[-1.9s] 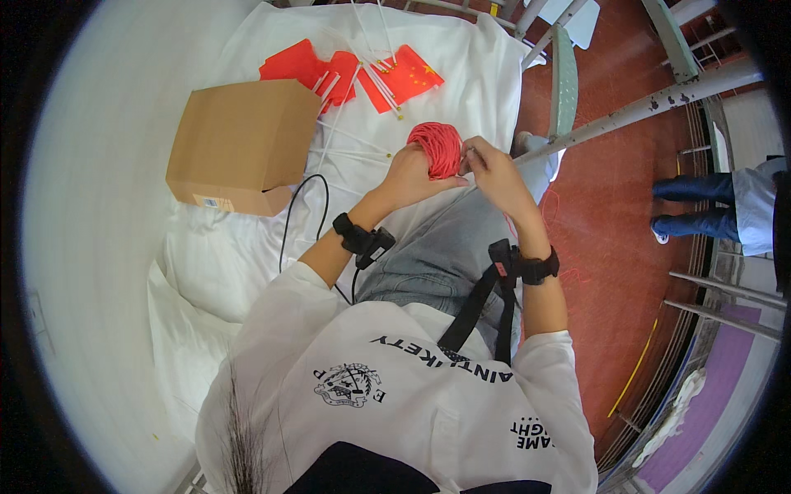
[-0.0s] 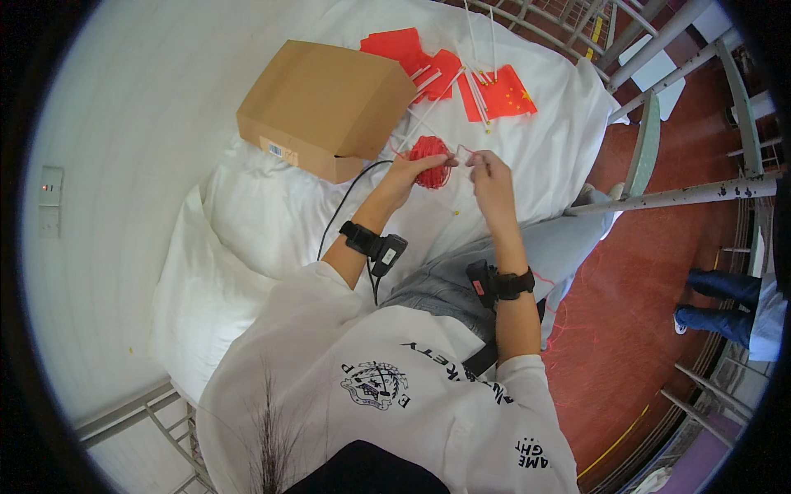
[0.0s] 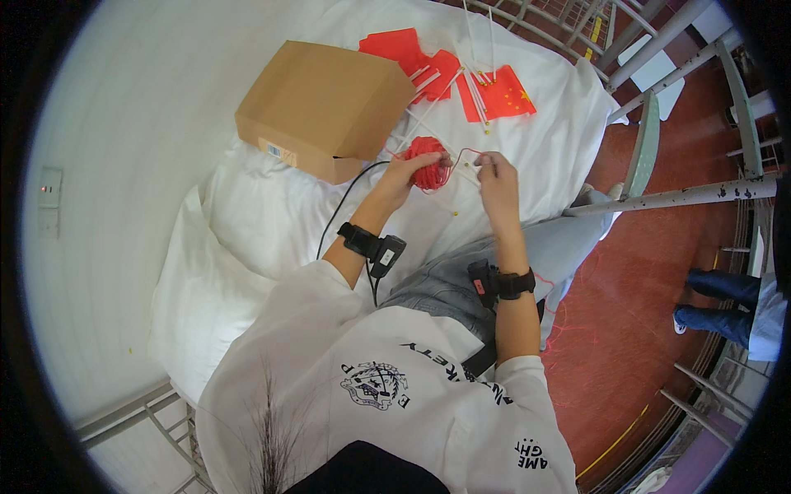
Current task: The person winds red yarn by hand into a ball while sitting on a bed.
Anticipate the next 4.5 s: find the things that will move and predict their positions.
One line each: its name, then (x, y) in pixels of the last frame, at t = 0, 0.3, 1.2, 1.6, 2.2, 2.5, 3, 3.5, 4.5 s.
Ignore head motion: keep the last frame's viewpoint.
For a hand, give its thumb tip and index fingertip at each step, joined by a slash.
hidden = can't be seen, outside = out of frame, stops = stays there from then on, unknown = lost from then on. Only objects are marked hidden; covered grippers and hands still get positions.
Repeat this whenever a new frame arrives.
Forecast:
red yarn ball: (428, 163) (425, 157) (427, 189) (447, 162) (470, 150) (434, 104) (448, 163) (465, 196) (465, 191)
left hand: (436, 154)/(441, 152) (416, 140)/(425, 137) (442, 187)/(441, 194) (457, 161)/(457, 178) (460, 120)/(478, 129) (408, 82)/(427, 76) (448, 140)/(458, 152) (474, 168)/(484, 196) (479, 207)/(481, 198)
right hand: (486, 158)/(478, 162) (476, 158)/(483, 139) (455, 169)/(459, 164) (470, 153)/(475, 141) (483, 176)/(479, 174) (495, 190)/(491, 194) (528, 151)/(526, 159) (498, 161)/(493, 170) (518, 153)/(505, 160)

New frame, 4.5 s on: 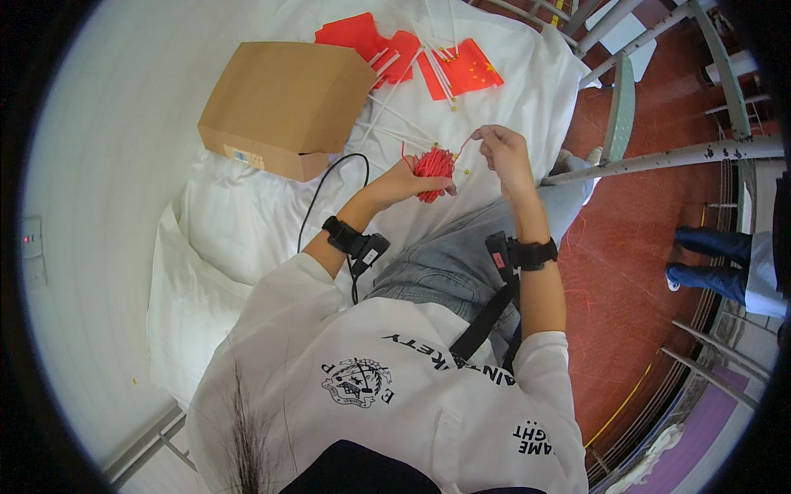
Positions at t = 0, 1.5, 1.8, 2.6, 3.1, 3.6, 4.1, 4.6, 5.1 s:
red yarn ball: (434, 173) (459, 144) (436, 114) (457, 179) (447, 143) (464, 149) (460, 142) (408, 104) (443, 200)
left hand: (450, 188)/(452, 179) (466, 125)/(478, 130) (416, 85)/(431, 86) (477, 188)/(472, 190) (473, 168)/(462, 160) (480, 157)/(482, 149) (450, 107)/(467, 120) (379, 73)/(394, 77) (452, 222)/(444, 211)
right hand: (485, 128)/(473, 136) (480, 163)/(480, 152) (481, 177)/(476, 176) (495, 151)/(495, 161) (487, 156)/(482, 149) (493, 183)/(489, 174) (480, 175)/(474, 170) (520, 163)/(514, 175) (532, 144)/(524, 149)

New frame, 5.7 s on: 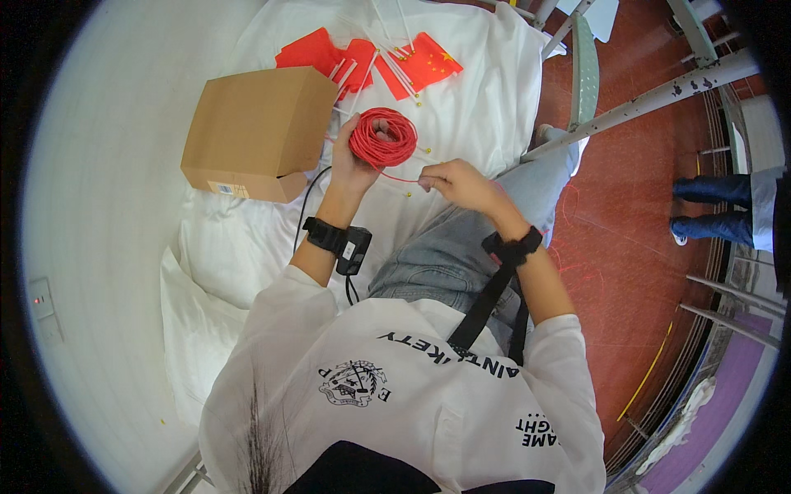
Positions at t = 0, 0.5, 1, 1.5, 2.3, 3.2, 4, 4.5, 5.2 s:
red yarn ball: (383, 137) (425, 191) (448, 147) (459, 118) (433, 164) (461, 143) (417, 118) (429, 136) (447, 142)
left hand: (356, 118)/(375, 116) (441, 204)/(434, 203) (455, 132)/(461, 148) (436, 82)/(467, 98) (436, 136)/(445, 151) (478, 156)/(460, 164) (396, 87)/(421, 94) (420, 106)/(434, 118) (437, 114)/(452, 116)
right hand: (427, 182)/(426, 183) (475, 144)/(475, 155) (473, 145)/(471, 137) (477, 158)/(474, 165) (480, 144)/(480, 150) (487, 142)/(480, 158) (482, 168)/(484, 177) (474, 175)/(476, 190) (484, 165)/(492, 169)

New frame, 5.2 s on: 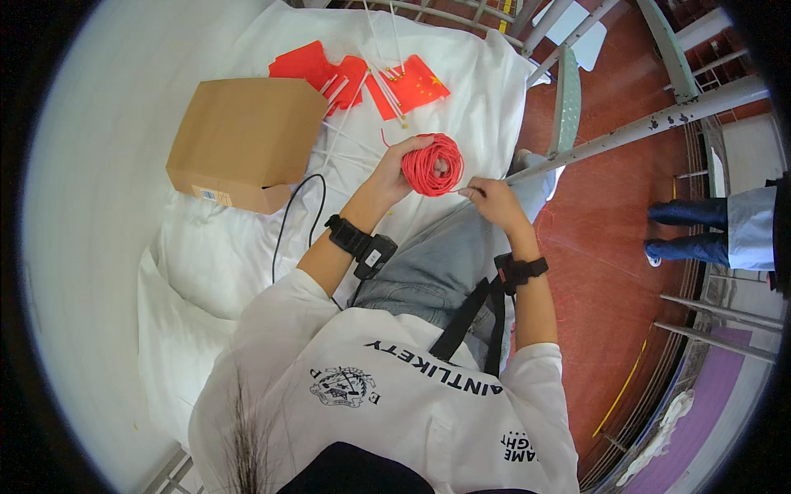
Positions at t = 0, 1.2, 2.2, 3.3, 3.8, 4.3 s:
red yarn ball: (433, 164) (420, 166) (375, 143) (391, 161) (379, 160) (412, 208)
left hand: (426, 137)/(440, 140) (434, 184)/(429, 185) (348, 122)/(366, 120) (406, 170)/(400, 175) (355, 137)/(371, 136) (409, 221)/(422, 206)
right hand: (465, 188)/(472, 192) (446, 187)/(444, 194) (451, 190)/(453, 194) (433, 204)/(426, 205) (414, 207)/(413, 216) (463, 204)/(466, 211)

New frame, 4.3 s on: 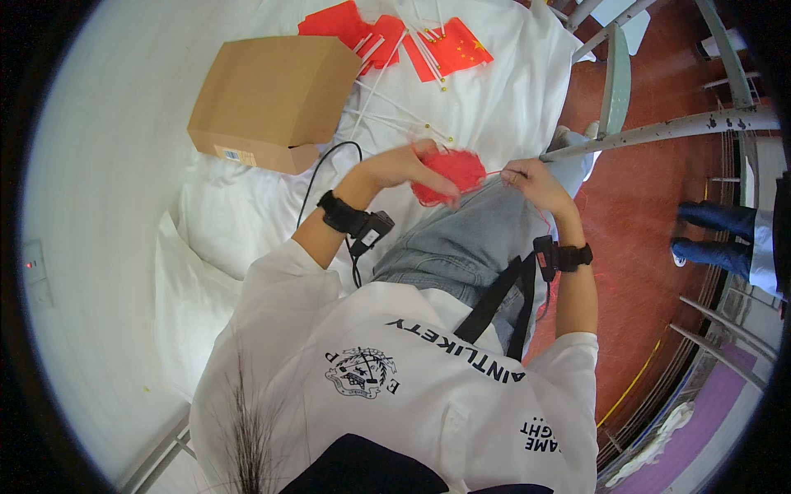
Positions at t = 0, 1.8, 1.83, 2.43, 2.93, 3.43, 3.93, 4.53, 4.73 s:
red yarn ball: (447, 177) (473, 358) (468, 378) (137, 308) (170, 344) (110, 285) (176, 308) (232, 377) (249, 432)
left hand: (443, 190)/(457, 174) (480, 362)/(475, 359) (480, 379)/(473, 376) (142, 319)/(147, 323) (172, 368)/(178, 368) (106, 302)/(112, 297) (176, 332)/(179, 327) (242, 395)/(244, 389) (259, 452)/(265, 442)
right hand: (500, 175)/(502, 183) (456, 428)/(456, 428) (458, 440)/(458, 440) (140, 253)/(146, 264) (156, 211)/(162, 211) (176, 73)/(178, 70) (130, 172)/(124, 188) (162, 194)/(162, 196) (149, 226)/(154, 221)

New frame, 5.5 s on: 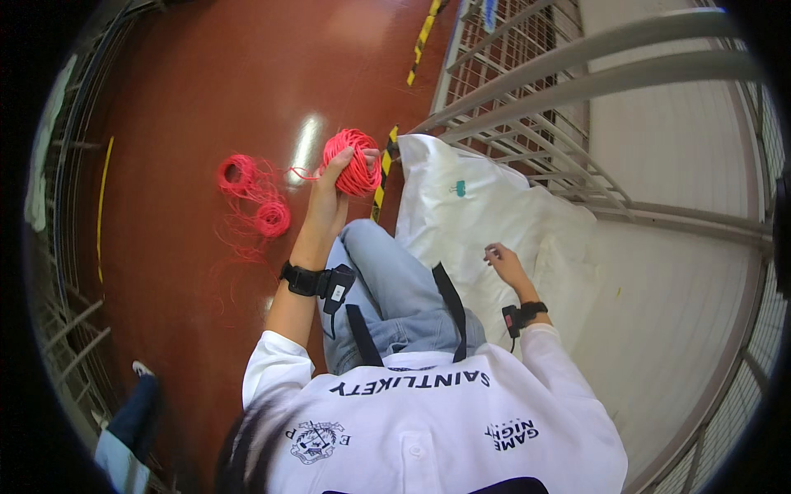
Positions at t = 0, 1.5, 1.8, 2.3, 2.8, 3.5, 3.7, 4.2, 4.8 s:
red yarn ball: (352, 162) (406, 202) (403, 197) (433, 241) (378, 261) (582, 183) (572, 182) (483, 234) (486, 252)
left hand: (347, 150)/(363, 146) (399, 186)/(406, 184) (396, 182)/(402, 176) (439, 231)/(436, 216) (364, 272)/(365, 235) (593, 174)/(590, 169) (587, 173)/(582, 167) (490, 229)/(489, 212) (495, 276)/(479, 268)
right hand: (488, 251)/(487, 248) (482, 426)/(484, 423) (561, 358)/(566, 357) (481, 215)/(484, 203) (507, 223)/(517, 211) (511, 187)/(514, 160) (517, 189)/(498, 186) (469, 231)/(465, 222) (540, 205)/(551, 203)

